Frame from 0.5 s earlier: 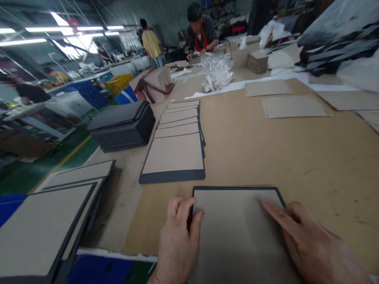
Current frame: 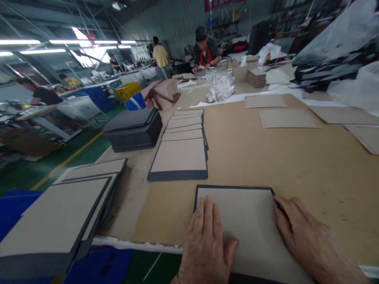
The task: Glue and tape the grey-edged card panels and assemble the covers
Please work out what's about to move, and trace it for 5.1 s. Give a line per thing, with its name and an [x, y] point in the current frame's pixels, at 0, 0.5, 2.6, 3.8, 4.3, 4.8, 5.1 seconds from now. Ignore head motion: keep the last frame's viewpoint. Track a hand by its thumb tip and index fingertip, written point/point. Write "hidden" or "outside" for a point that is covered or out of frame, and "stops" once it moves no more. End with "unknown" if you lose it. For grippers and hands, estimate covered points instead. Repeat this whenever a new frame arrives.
beige card panel with dark grey edging: [243, 233] [245, 233] [236, 200] [164, 158] stops
beige card sheet: [288, 118] [288, 118] [288, 118] [288, 118] [288, 118] [284, 116] [279, 117]
dark grey cover panel: hidden hidden hidden [235, 229] [266, 209] [266, 209] hidden
left hand: [234, 240]/[217, 208] [229, 238]/[218, 207] [195, 204]/[198, 188] [206, 245]/[202, 212] [260, 213]/[248, 187] [256, 129]/[258, 126] [256, 128]/[260, 122]
right hand: [275, 211]/[272, 198] [267, 193]/[266, 187] unknown

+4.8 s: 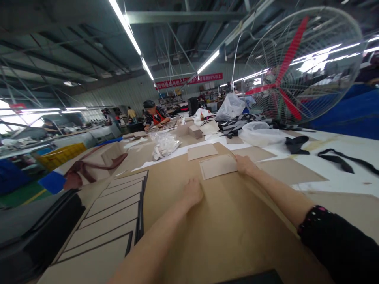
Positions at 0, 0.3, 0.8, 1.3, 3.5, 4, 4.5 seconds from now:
beige card sheet: [219, 166] [218, 166] [214, 167] [215, 168] [277, 279] hidden outside
left hand: [199, 188]/[201, 182] [201, 184]/[203, 175] [220, 179]/[216, 173] [220, 177]/[216, 174] unknown
right hand: [233, 163]/[234, 161] [232, 163]/[234, 161] [227, 161]/[230, 161] [227, 154]/[230, 161] [358, 258]/[330, 237] outside outside

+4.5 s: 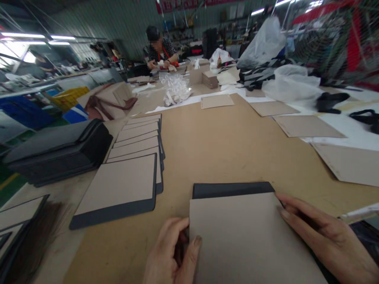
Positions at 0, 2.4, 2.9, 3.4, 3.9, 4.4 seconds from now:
beige card sheet: [246, 245] [245, 224] [243, 227] [240, 228] [243, 232] [240, 225]
dark grey cover panel: [233, 189] [233, 189] [233, 189] [233, 189] [233, 189] [247, 243]
left hand: [202, 237]/[197, 225] [196, 205]/[198, 206] [196, 204]/[196, 207] [196, 204]/[190, 204] [230, 241]/[218, 203] [229, 250]/[218, 208]

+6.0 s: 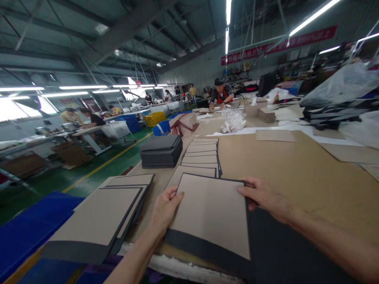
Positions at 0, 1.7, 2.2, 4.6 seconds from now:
beige card sheet: [210, 211] [187, 194] stops
beige card sheet: [275, 136] [275, 136] [271, 132] [293, 165]
right hand: [237, 189]/[237, 191] [297, 152]/[297, 153] [274, 137]/[276, 134] [319, 160]/[320, 170]

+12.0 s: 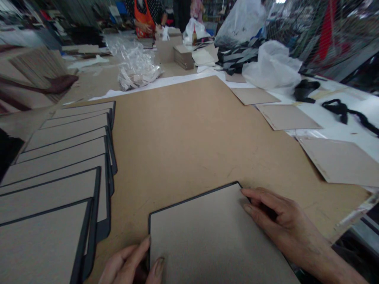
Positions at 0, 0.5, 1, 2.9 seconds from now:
beige card sheet: [213, 245] [212, 248] [215, 253] hidden

